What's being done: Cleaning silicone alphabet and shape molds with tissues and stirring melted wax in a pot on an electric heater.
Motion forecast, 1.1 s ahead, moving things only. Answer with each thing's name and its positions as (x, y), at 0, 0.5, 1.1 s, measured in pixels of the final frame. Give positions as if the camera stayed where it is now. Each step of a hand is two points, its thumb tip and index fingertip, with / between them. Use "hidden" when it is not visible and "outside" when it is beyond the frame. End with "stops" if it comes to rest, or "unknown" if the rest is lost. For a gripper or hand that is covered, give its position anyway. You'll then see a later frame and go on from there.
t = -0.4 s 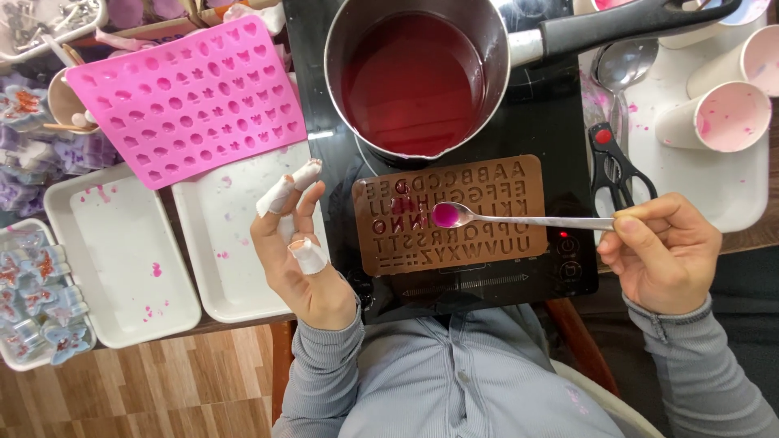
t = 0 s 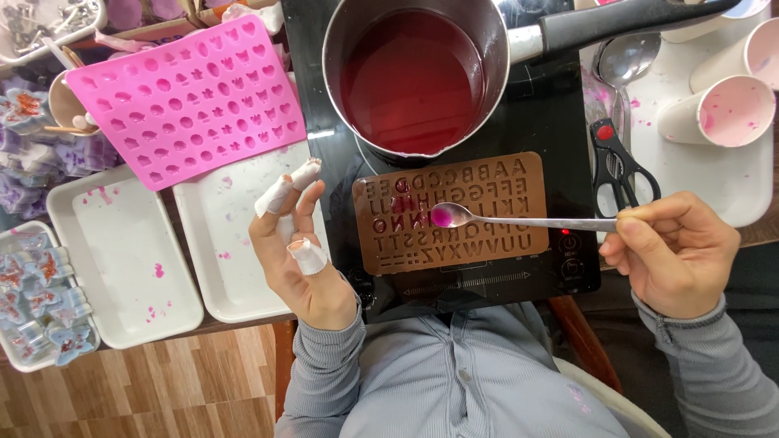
long metal spoon: (526, 221) (529, 227) (511, 239)
left hand: (295, 236)/(284, 186) (295, 238)/(282, 190) (366, 216)/(352, 190)
right hand: (633, 218)/(632, 224) (636, 230)/(638, 226) (591, 267)/(604, 247)

